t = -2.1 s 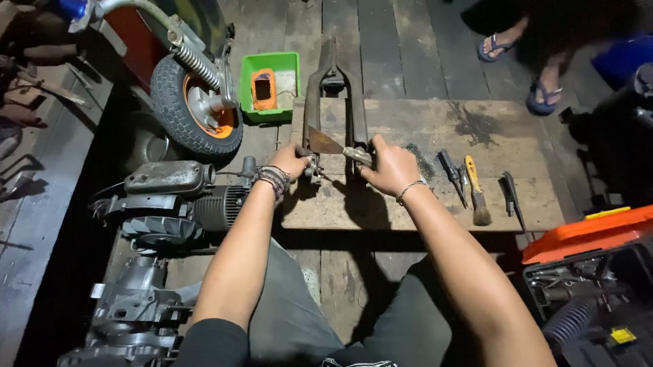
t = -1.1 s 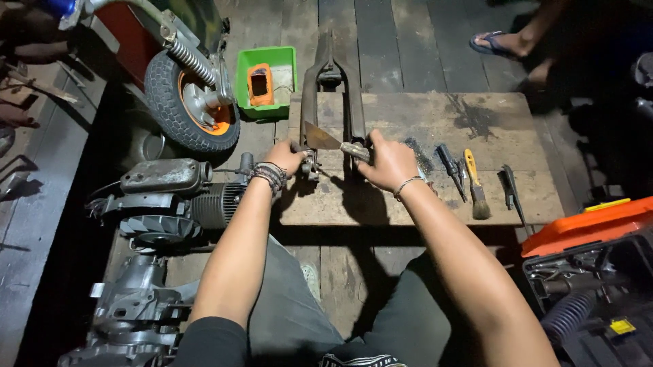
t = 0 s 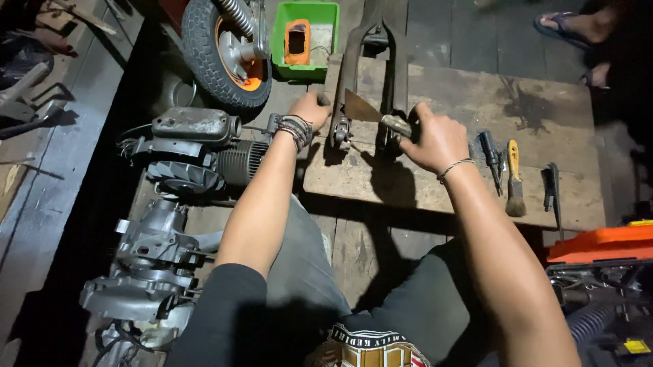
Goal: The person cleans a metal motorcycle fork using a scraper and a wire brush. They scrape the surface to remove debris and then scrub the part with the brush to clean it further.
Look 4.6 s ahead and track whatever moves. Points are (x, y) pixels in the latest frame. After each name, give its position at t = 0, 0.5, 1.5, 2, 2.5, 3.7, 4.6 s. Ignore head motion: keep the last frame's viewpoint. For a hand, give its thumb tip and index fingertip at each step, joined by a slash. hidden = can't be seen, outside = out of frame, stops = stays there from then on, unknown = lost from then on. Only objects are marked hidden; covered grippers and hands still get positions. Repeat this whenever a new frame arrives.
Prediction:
metal scraper with worn handle: (380, 117) (445, 105) (424, 125) (425, 126) (423, 126) (422, 122) (432, 113)
left hand: (329, 109)/(327, 106) (359, 105)/(355, 94) (365, 109)/(361, 106) (364, 108)/(359, 104) (391, 144)/(386, 134) (392, 148)/(388, 140) (392, 148)/(379, 145)
right hand: (405, 143)/(417, 124) (475, 133)/(490, 115) (446, 154)/(460, 132) (443, 152)/(457, 134) (445, 150)/(461, 129) (435, 139)/(447, 117) (449, 124)/(465, 105)

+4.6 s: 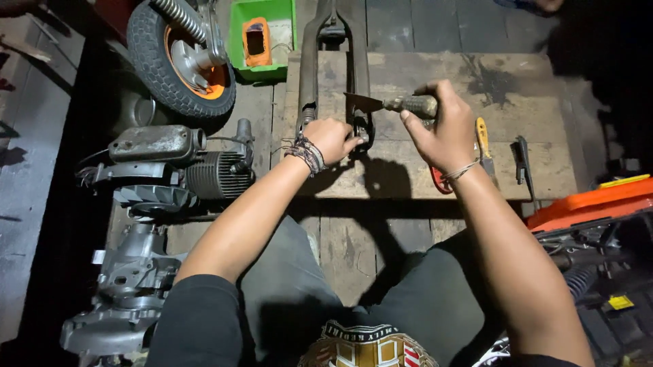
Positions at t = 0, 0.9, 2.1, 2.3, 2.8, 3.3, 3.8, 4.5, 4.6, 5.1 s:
metal scraper with worn handle: (388, 104) (384, 111) (384, 110) (386, 110) (414, 88) (387, 111) (385, 111) (390, 105) (413, 84) (493, 105)
left hand: (358, 142)/(345, 141) (357, 142)/(343, 142) (358, 143)/(342, 141) (356, 142)/(341, 136) (313, 98)/(302, 104) (310, 101)/(301, 105) (317, 108)/(304, 103) (311, 101)/(302, 103) (319, 99)/(306, 105) (368, 101)/(355, 106)
right hand: (406, 113)/(418, 93) (399, 123)/(409, 103) (401, 120)/(412, 100) (403, 120)/(413, 100) (439, 96)/(456, 80) (404, 116)/(415, 100) (405, 120)/(413, 100) (409, 111)/(421, 95) (438, 93)/(453, 78) (521, 104)/(543, 101)

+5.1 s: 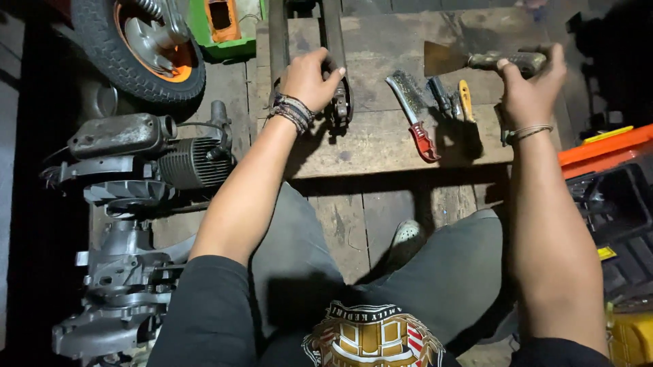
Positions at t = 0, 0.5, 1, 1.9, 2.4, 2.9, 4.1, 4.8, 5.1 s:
metal scraper with worn handle: (473, 61) (469, 60) (413, 47) (411, 67) (377, 93) (368, 96) (371, 97) (367, 88) (369, 85)
left hand: (342, 68)/(328, 74) (388, 103)/(375, 100) (367, 87)/(362, 102) (384, 123)/(380, 120) (306, 106)/(301, 95) (319, 110)/(317, 96) (326, 115)/(321, 101) (327, 116)/(333, 92) (328, 117)/(333, 93)
right hand: (503, 58)/(525, 52) (493, 65)/(515, 52) (432, 60)/(442, 39) (409, 83)/(418, 58) (394, 122)/(381, 100) (388, 137)/(375, 108) (389, 122)/(379, 95) (381, 113)/(373, 88) (381, 113)/(377, 88)

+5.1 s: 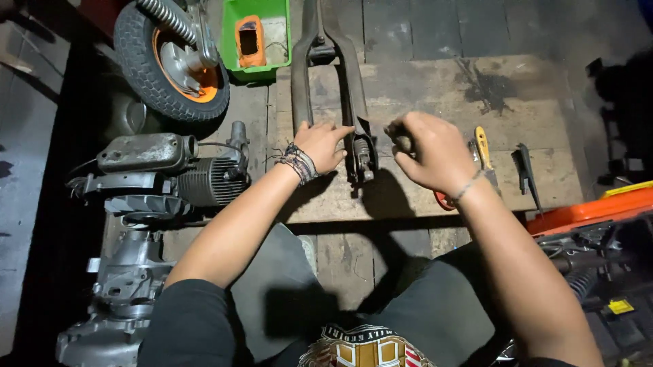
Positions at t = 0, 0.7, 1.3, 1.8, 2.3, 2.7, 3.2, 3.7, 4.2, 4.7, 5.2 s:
metal scraper with worn handle: (390, 129) (382, 119) (380, 118) (369, 81) (390, 140) (401, 137) (428, 109) (431, 112) (455, 110) (435, 107) (385, 117)
metal motorcycle fork: (325, 76) (325, 76) (325, 76) (325, 76) (325, 76) (325, 76) (326, 82) (327, 81) (341, 80) (342, 81) (336, 85)
left hand: (346, 151)/(353, 129) (344, 148)/(352, 129) (344, 148)/(352, 129) (343, 145)/(352, 127) (344, 147)/(351, 130) (342, 139)/(345, 117) (310, 119)/(297, 131) (313, 119)/(302, 124) (342, 113)/(323, 121) (350, 114)/(328, 121) (331, 128)/(327, 133)
right hand: (399, 156)/(398, 133) (395, 149)/(390, 124) (388, 145)/(388, 120) (376, 99)/(379, 87) (404, 167)/(405, 146) (419, 153)/(414, 132) (446, 121)/(453, 103) (449, 123)/(458, 104) (473, 124)/(481, 102) (453, 120)/(464, 101) (405, 140)/(405, 122)

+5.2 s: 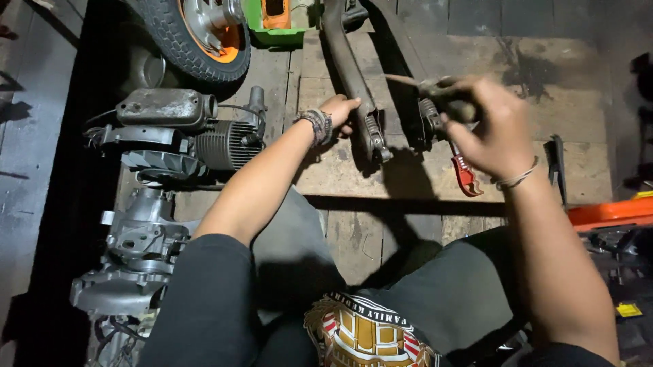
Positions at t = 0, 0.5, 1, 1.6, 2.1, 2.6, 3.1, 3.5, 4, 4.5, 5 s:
metal scraper with worn handle: (428, 88) (373, 136) (363, 111) (368, 114) (414, 125) (446, 108) (439, 99) (439, 96) (435, 103) (435, 106) (425, 105)
left hand: (360, 99)/(353, 105) (315, 108)/(315, 93) (327, 105)/(327, 91) (326, 98)/(326, 85) (325, 100)/(324, 87) (344, 101)/(345, 87) (357, 108)/(353, 96) (358, 123)/(350, 97) (359, 123)/(350, 98) (361, 123)/(351, 99) (355, 115)/(346, 85)
right hand: (446, 114)/(450, 94) (398, 174)/(383, 161) (384, 150)/(377, 134) (392, 153)/(387, 140) (451, 145)/(439, 123) (488, 78)/(504, 89) (467, 77)/(480, 81) (459, 83)/(474, 80) (455, 86)/(468, 81) (453, 91)/(469, 77) (442, 98)/(457, 78)

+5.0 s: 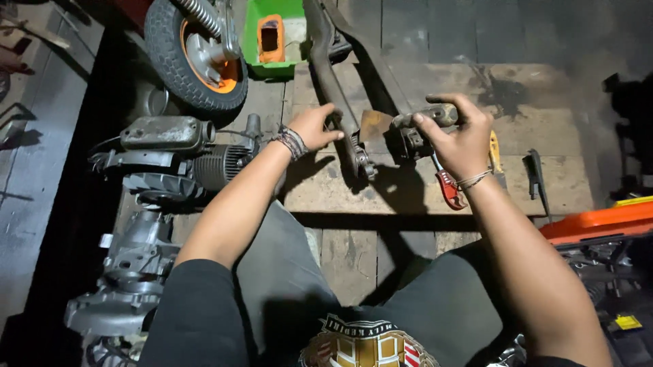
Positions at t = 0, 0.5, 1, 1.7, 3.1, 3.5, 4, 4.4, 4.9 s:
metal scraper with worn handle: (402, 121) (402, 122) (404, 121) (408, 116) (341, 130) (333, 127) (347, 144) (320, 86) (338, 153)
left hand: (343, 135)/(334, 108) (335, 128)/(333, 110) (337, 131)/(336, 114) (332, 130)/(328, 117) (358, 140)/(345, 148) (338, 141)/(323, 138) (357, 153)/(343, 151) (347, 97)/(340, 103) (356, 167)/(346, 166)
right hand: (416, 114)/(428, 97) (414, 117)/(426, 103) (417, 112)/(430, 104) (424, 107)/(436, 100) (351, 175)/(361, 142) (381, 148)/(387, 124) (408, 141)/(421, 122) stops

